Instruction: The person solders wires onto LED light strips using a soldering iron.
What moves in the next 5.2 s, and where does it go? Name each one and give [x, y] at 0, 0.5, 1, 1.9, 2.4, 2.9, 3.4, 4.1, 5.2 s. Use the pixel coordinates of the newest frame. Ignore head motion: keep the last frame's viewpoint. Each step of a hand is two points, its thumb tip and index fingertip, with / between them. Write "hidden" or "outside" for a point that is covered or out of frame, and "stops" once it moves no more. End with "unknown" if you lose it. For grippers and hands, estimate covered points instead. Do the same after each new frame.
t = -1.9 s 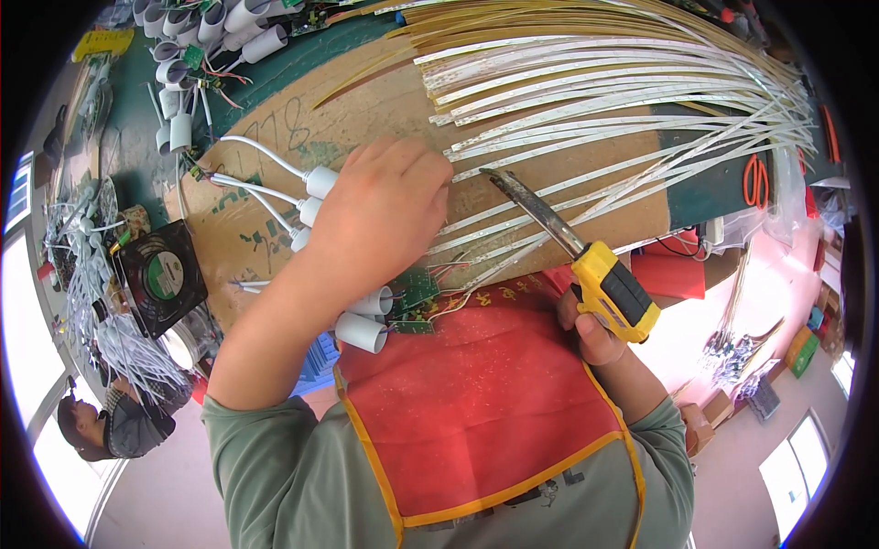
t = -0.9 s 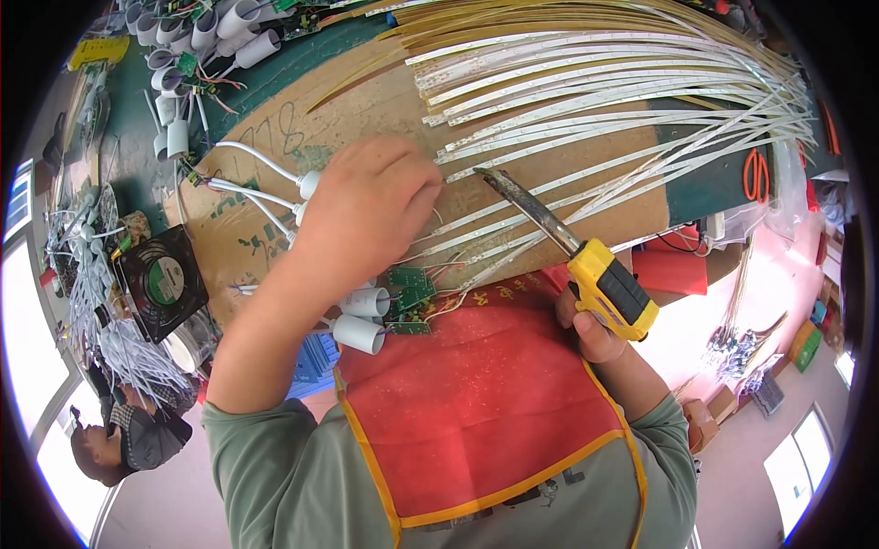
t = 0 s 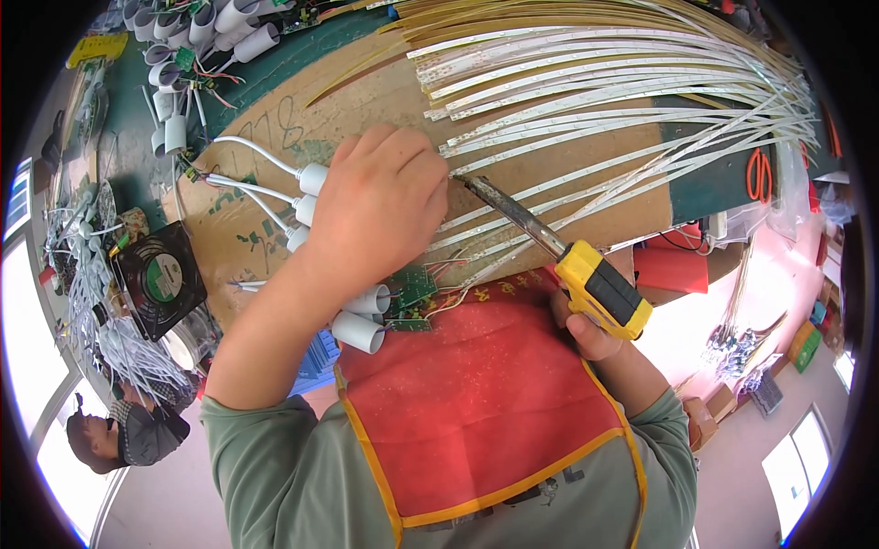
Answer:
left hand: [434, 184]/[433, 178] [434, 185]/[434, 179] [434, 186]/[434, 179] [426, 218]/[434, 203] [423, 210]/[424, 198] [430, 188]/[430, 181] [432, 184]/[430, 176] [428, 198]/[431, 184] [436, 186]/[435, 187]
right hand: [562, 320]/[561, 288] [562, 317]/[557, 300] [574, 322]/[566, 306] [579, 322]/[569, 286] [575, 323]/[570, 312] [574, 321]/[568, 306] [577, 326]/[565, 311] [574, 320]/[573, 313] [565, 322]/[560, 300]

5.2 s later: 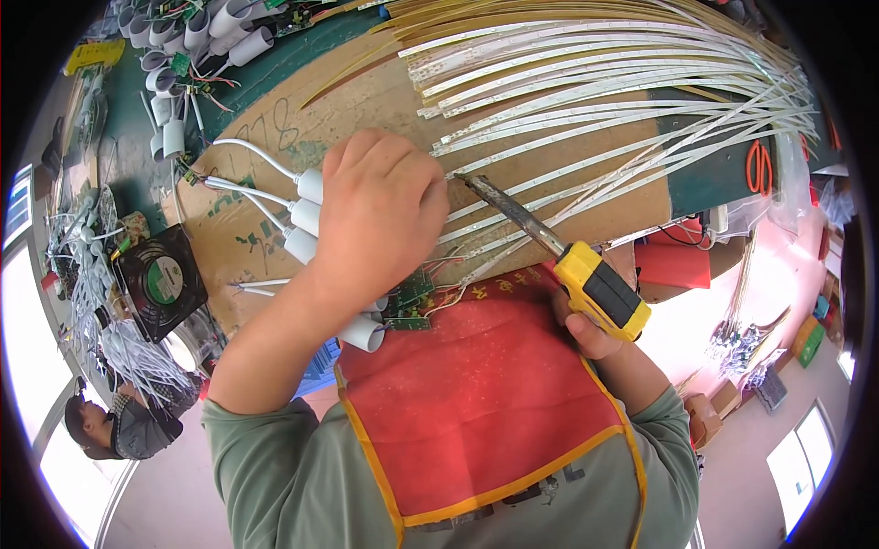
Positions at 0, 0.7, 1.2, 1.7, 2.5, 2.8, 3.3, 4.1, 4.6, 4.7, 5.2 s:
yellow soldering gun: [582, 270] [581, 269] [597, 269] [670, 198] [672, 184] [673, 184] [673, 181] [671, 181] [673, 180] [672, 180] [664, 178]
white cap with cable and circuit board: [310, 185] [312, 186] [313, 185] [314, 185] [313, 185] [307, 181] [315, 195] [326, 215] [326, 215] [326, 215] hidden
white cap with cable and circuit board: [173, 137] [173, 137] [173, 137] [173, 137] [173, 137] [173, 137] [173, 137] [173, 137] [173, 138] [212, 133] [298, 154]
long white LED strip: [597, 124] [597, 124] [597, 124] [601, 128] [599, 129] [602, 129] [590, 147] [585, 166] stops
left hand: [431, 184]/[430, 184] [435, 181]/[431, 182] [434, 180]/[429, 180] [434, 180]/[430, 180] [435, 181]/[430, 182] [432, 204]/[434, 171] [393, 248]/[411, 217] [215, 168]/[213, 144] [190, 170]/[174, 149] [239, 173]/[230, 143] [398, 186]/[404, 172]
right hand: [564, 318]/[559, 297] [562, 318]/[557, 297] [574, 318]/[567, 294] [640, 280]/[624, 185] [647, 266]/[625, 175] [648, 264]/[626, 175] [645, 262]/[624, 174] [649, 262]/[629, 181] [650, 257]/[628, 178] [649, 258]/[627, 178] [642, 260]/[619, 176]

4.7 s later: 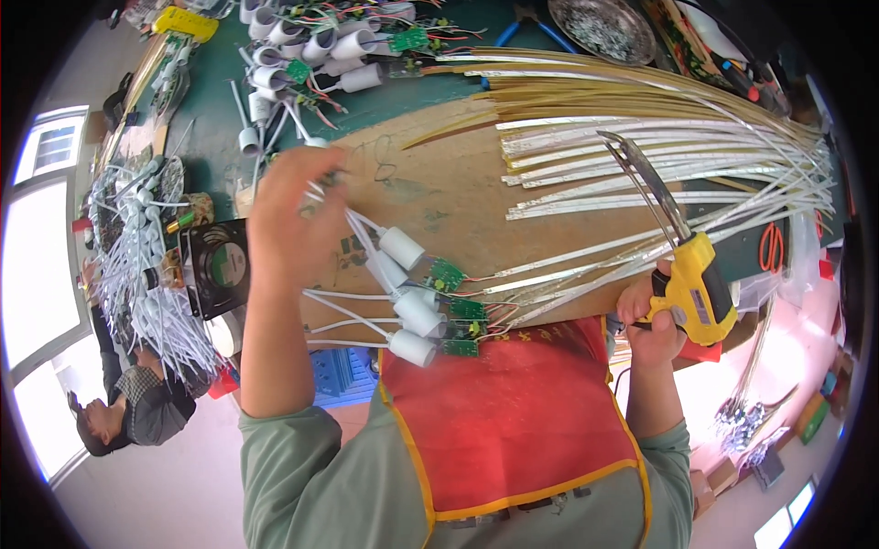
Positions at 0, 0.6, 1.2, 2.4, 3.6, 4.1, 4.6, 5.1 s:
yellow soldering gun: [692, 258] [686, 256] [684, 253] [603, 314] [612, 317] stops
white cap with cable and circuit board: [315, 147] [391, 189] [388, 197] [389, 191] [389, 192] hidden hidden hidden
left hand: [334, 191]/[334, 162] [472, 236]/[479, 225] [466, 236]/[481, 225] [472, 229]/[490, 218] [472, 232]/[490, 219] unknown
right hand: [666, 322]/[656, 255] [660, 322]/[650, 252] [661, 321]/[651, 250] [582, 359]/[584, 352] [586, 362]/[586, 350] [589, 364]/[588, 359] [587, 363]/[585, 347] [586, 363]/[586, 348]

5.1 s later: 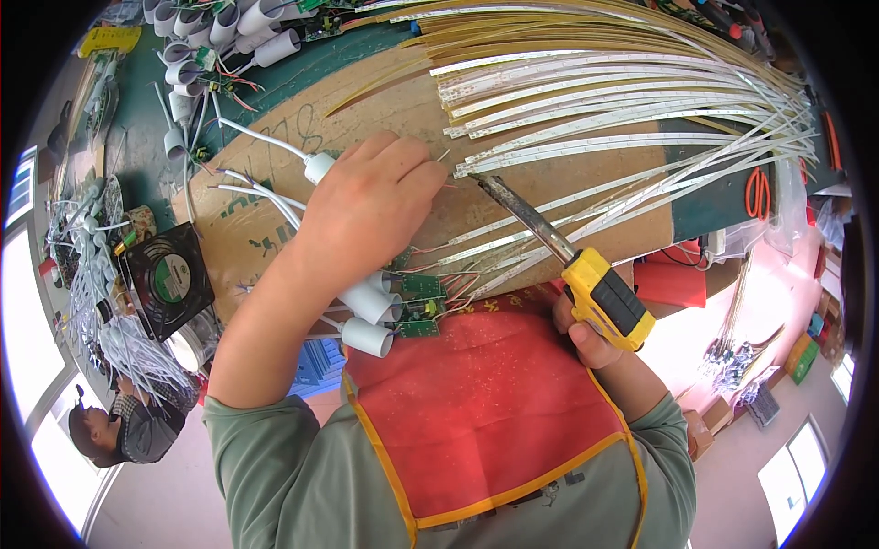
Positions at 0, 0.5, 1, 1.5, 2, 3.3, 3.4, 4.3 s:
right hand: [565, 327]/[564, 310] [566, 328]/[565, 314] [562, 325]/[562, 313] [561, 323]/[559, 298] [569, 327]/[564, 298] [568, 329]/[567, 306] [569, 327]/[568, 304] [574, 329]/[571, 284]

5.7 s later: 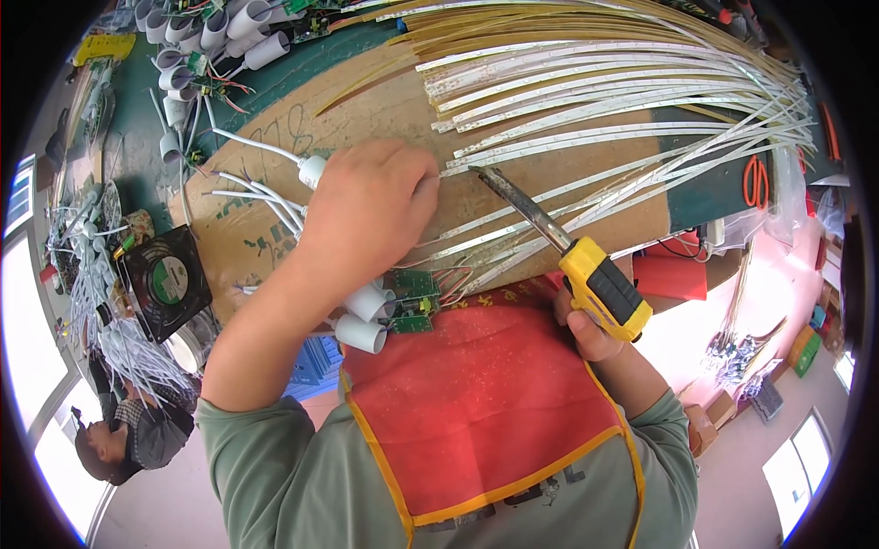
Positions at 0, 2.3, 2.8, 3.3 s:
yellow soldering gun: [586, 268] [673, 215] [672, 212] [669, 208]
right hand: [565, 315]/[560, 291] [643, 288]/[628, 202] stops

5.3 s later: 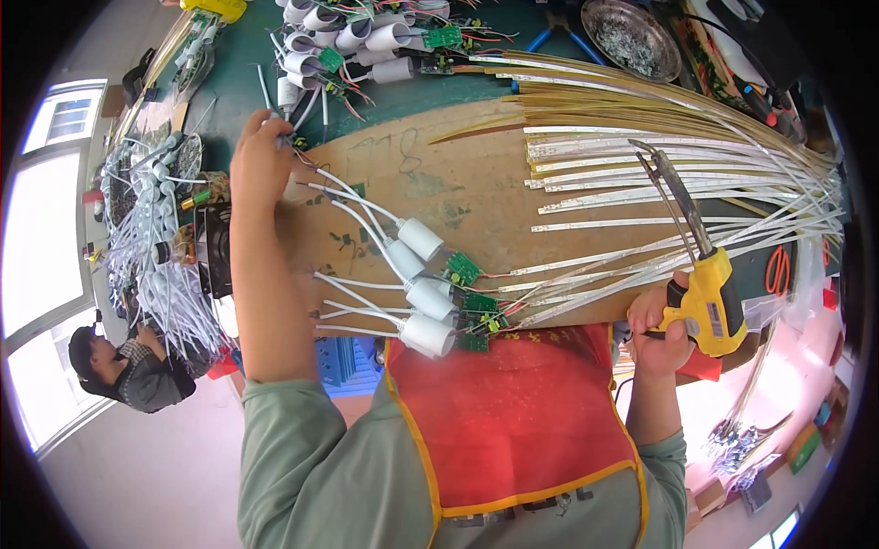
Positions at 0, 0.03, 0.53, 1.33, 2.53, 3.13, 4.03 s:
yellow soldering gun: [709, 274] [710, 275] [705, 272] [702, 270] [616, 332] [613, 331] [610, 327]
white cap with cable and circuit board: [275, 132] [275, 131] [309, 144] [414, 191] [435, 202] stops
left hand: [278, 142]/[285, 127] [277, 143]/[283, 128] [452, 234]/[471, 205] [484, 238]/[488, 226] [502, 236]/[515, 228] stops
right hand: [680, 336]/[673, 268] [680, 335]/[674, 268] [676, 330]/[671, 262] [675, 331]/[666, 264] [595, 373]/[598, 370] [590, 374]/[596, 354] [586, 373]/[596, 335]

